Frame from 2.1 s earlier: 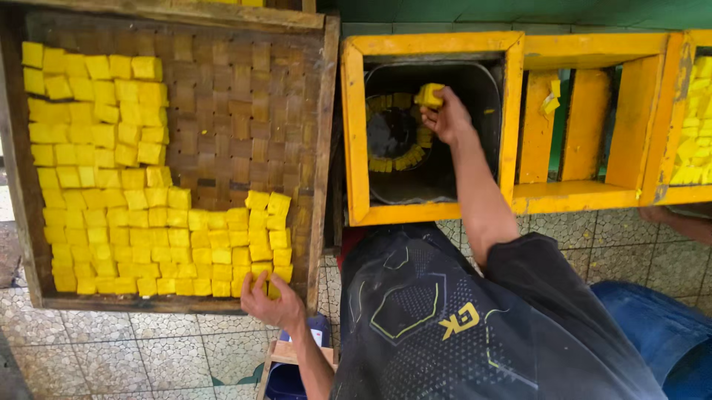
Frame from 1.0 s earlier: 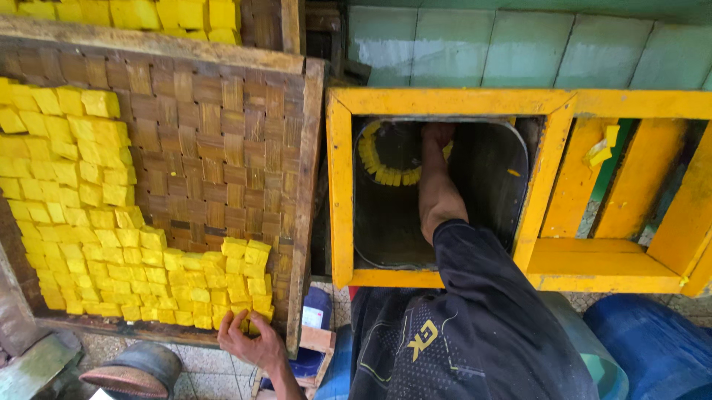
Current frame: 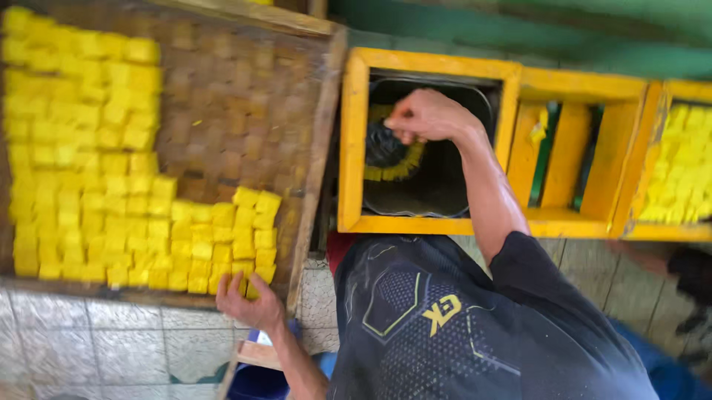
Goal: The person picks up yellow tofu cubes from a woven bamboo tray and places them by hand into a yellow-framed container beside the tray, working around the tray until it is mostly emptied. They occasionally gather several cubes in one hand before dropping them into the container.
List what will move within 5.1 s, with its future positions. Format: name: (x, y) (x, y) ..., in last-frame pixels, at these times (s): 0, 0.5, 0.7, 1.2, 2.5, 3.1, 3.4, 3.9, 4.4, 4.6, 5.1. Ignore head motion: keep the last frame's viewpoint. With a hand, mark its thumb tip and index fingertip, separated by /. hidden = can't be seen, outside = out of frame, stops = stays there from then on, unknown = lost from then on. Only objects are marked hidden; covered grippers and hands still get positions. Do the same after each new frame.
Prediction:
stack of yellow tofu cubes: (142, 51) (142, 51) (111, 47) (112, 91) (200, 238) (163, 261) (188, 233) (380, 134) hidden hidden hidden
left hand: (253, 275)/(240, 275) (248, 260)/(232, 261) (243, 259)/(229, 260) (186, 228)/(178, 223) (167, 260)/(174, 240) (124, 297)/(131, 248) (141, 265)/(155, 218) (244, 271)/(220, 267) (250, 265)/(233, 265) (241, 248)/(222, 247) (219, 226)/(202, 229)
right hand: (386, 122)/(393, 126) (109, 33)/(107, 8) (92, 59)/(99, 37) (111, 116)/(100, 83) (104, 162)/(114, 138) (176, 296)/(131, 280) (180, 265)/(170, 204) (368, 132)/(369, 111) (339, 137)/(336, 121) (321, 118)/(314, 102) (191, 88)/(182, 70)

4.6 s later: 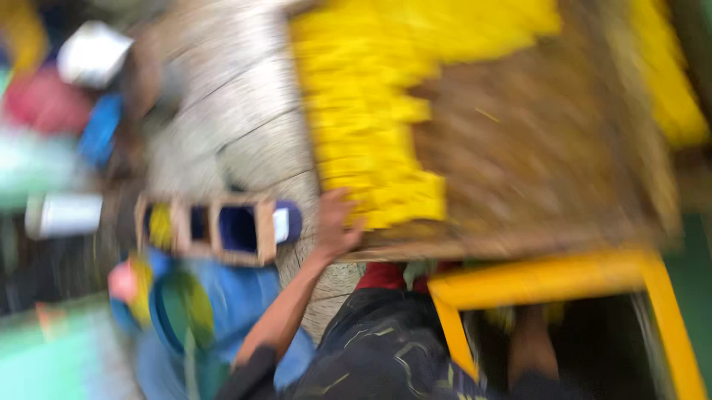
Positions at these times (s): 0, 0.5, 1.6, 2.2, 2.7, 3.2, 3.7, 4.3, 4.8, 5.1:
stack of yellow tofu cubes: hidden hidden hidden hidden (528, 36) (517, 35) (435, 70) (356, 177) (366, 180) (357, 171)
left hand: (360, 219)/(355, 203) (375, 196)/(366, 179) (374, 197)/(370, 179) (372, 200)/(369, 182) (364, 236)/(358, 217) (365, 234)/(359, 218) (359, 162)/(354, 140) (339, 161)/(360, 166) (348, 164)/(363, 161) (340, 158)/(353, 153)
right hand: (513, 241)/(528, 228) (499, 119)/(515, 105) (499, 52)/(512, 43) (508, 70)/(519, 62) (554, 36)/(585, 32) (523, 20)/(543, 16) (415, 93)/(431, 69) (448, 44)/(467, 39) (410, 62)/(440, 46) (402, 72)/(424, 63)

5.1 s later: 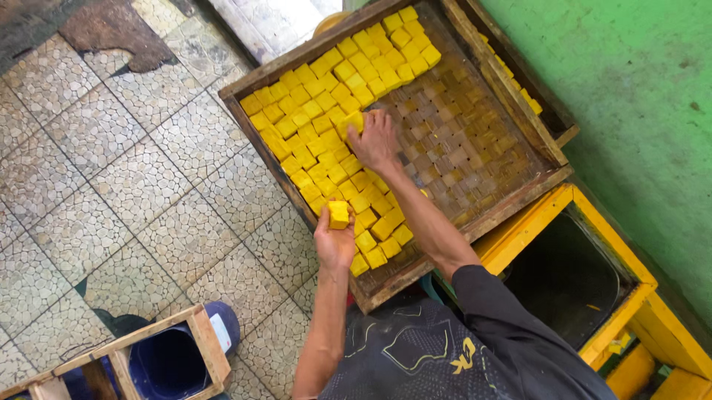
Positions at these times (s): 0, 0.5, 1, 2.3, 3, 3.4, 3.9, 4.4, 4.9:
stack of yellow tofu cubes: (338, 214) (335, 201) (489, 268) hidden hidden hidden hidden hidden hidden
yellow tofu cube: hidden hidden (409, 215) (409, 215) (400, 220) (506, 264) hidden hidden hidden
left hand: (322, 208)/(332, 199) (294, 194)/(329, 177) (382, 256)/(369, 224) (359, 261)/(350, 245) (354, 261)/(346, 249) (344, 263)/(337, 253) (340, 265)/(335, 255) (358, 254)/(351, 244) (368, 254)/(362, 242)
right hand: (349, 123)/(364, 113) (343, 234)/(350, 183) (499, 267)/(503, 252) (503, 236)/(506, 236) (396, 232)/(409, 215) (498, 261)/(507, 252) (475, 260)/(474, 253) (428, 233)/(437, 224) (393, 223)/(404, 210)

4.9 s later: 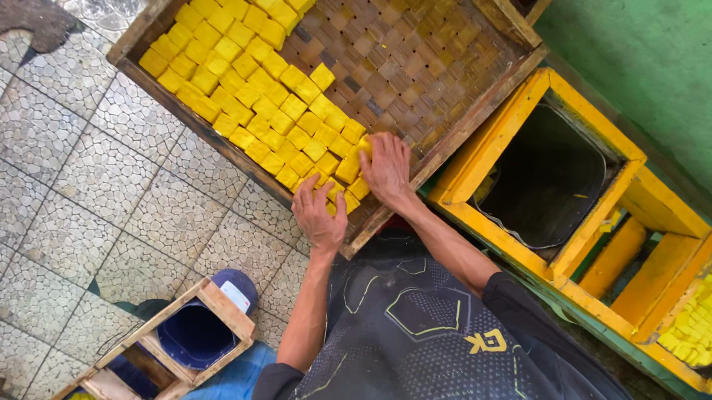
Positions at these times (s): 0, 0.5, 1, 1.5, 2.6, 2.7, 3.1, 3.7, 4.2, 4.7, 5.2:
stack of yellow tofu cubes: (360, 151) (326, 176) (309, 196) (302, 190) (339, 166) (354, 173) (512, 178) hidden hidden hidden hidden
small stack of yellow tofu cubes: hidden hidden hidden hidden hidden hidden (352, 170) (352, 170) (352, 170) (343, 153) (514, 165)
left hand: (341, 193)/(331, 183) (308, 169)/(298, 157) (291, 182)/(309, 169) (283, 179)/(300, 163) (300, 147)/(336, 123) (323, 150)/(350, 126) (322, 204)/(303, 190) (305, 210)/(295, 205) (326, 198)/(315, 187) (336, 196)/(325, 183) (321, 208)/(314, 201)
right hand: (361, 153)/(369, 136) (330, 185)/(329, 150) (321, 112)/(331, 97) (296, 72)/(313, 57) (326, 173)/(350, 115) (343, 178)/(358, 131) (507, 169)/(518, 157) (454, 185)/(456, 180) (514, 129)/(511, 129) (338, 163)/(345, 149) (506, 167)/(508, 151)

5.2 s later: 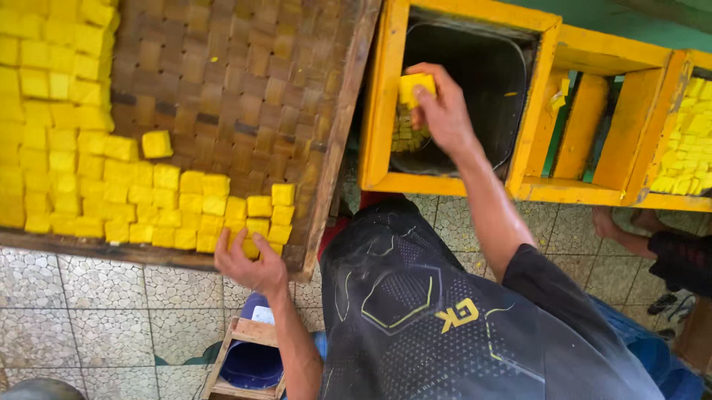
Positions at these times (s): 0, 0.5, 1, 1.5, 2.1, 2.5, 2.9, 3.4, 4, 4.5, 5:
stack of yellow tofu cubes: (259, 206) (259, 206) (259, 206) (259, 206) (259, 206) (259, 206) (236, 208) (221, 240) (214, 248) (208, 252) (176, 247)
left hand: (256, 235)/(246, 232) (255, 240)/(241, 238) (257, 236)/(242, 232) (255, 238)/(241, 236) (257, 225)/(242, 222) (257, 217)/(240, 212) (244, 223)/(230, 219) (210, 225)/(216, 209) (205, 241)/(212, 220) (194, 253)/(200, 233) (153, 260)/(165, 206)
right hand: (412, 94)/(407, 75) (390, 91)/(385, 72) (397, 95)/(399, 82) (395, 91)/(397, 83) (416, 59)/(420, 58) (284, 187)/(274, 170) (250, 210)/(242, 188) (216, 202)/(205, 184) (177, 163)/(169, 135) (161, 143)/(163, 122) (211, 260)/(168, 238)

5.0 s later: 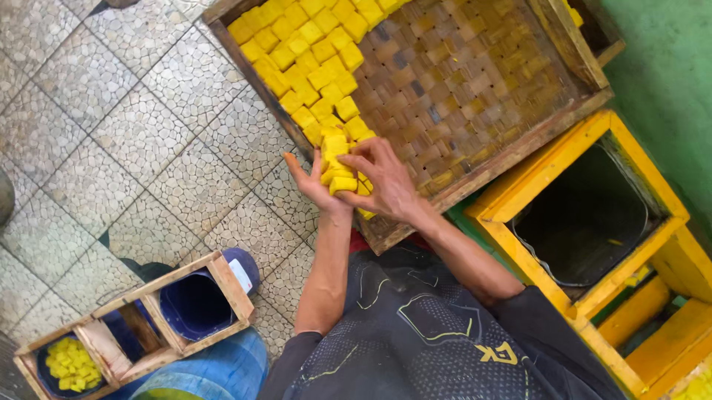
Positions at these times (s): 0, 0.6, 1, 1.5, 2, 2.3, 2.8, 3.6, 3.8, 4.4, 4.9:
stack of yellow tofu cubes: (338, 164) (556, 223) (534, 206) hidden hidden hidden hidden hidden hidden hidden hidden
stack of yellow tofu cubes: hidden hidden hidden hidden outside outside outside (338, 142) (333, 143) (354, 149) (573, 214)
left hand: (286, 159)/(325, 133) (373, 203)/(358, 174) (349, 208)/(334, 194) (353, 207)/(341, 193) (380, 193)/(358, 170) (379, 191)/(362, 170) (353, 116)/(347, 103) (319, 132)/(336, 125) (311, 132)/(329, 122) (301, 135)/(344, 106) (379, 192)/(363, 171)
right hand: (344, 194)/(344, 154) (547, 216)/(559, 206) (505, 212)/(526, 189) (530, 205)/(535, 213) outside outside outside outside (364, 1)/outside (351, 179)/(340, 116) (613, 215)/(568, 199)

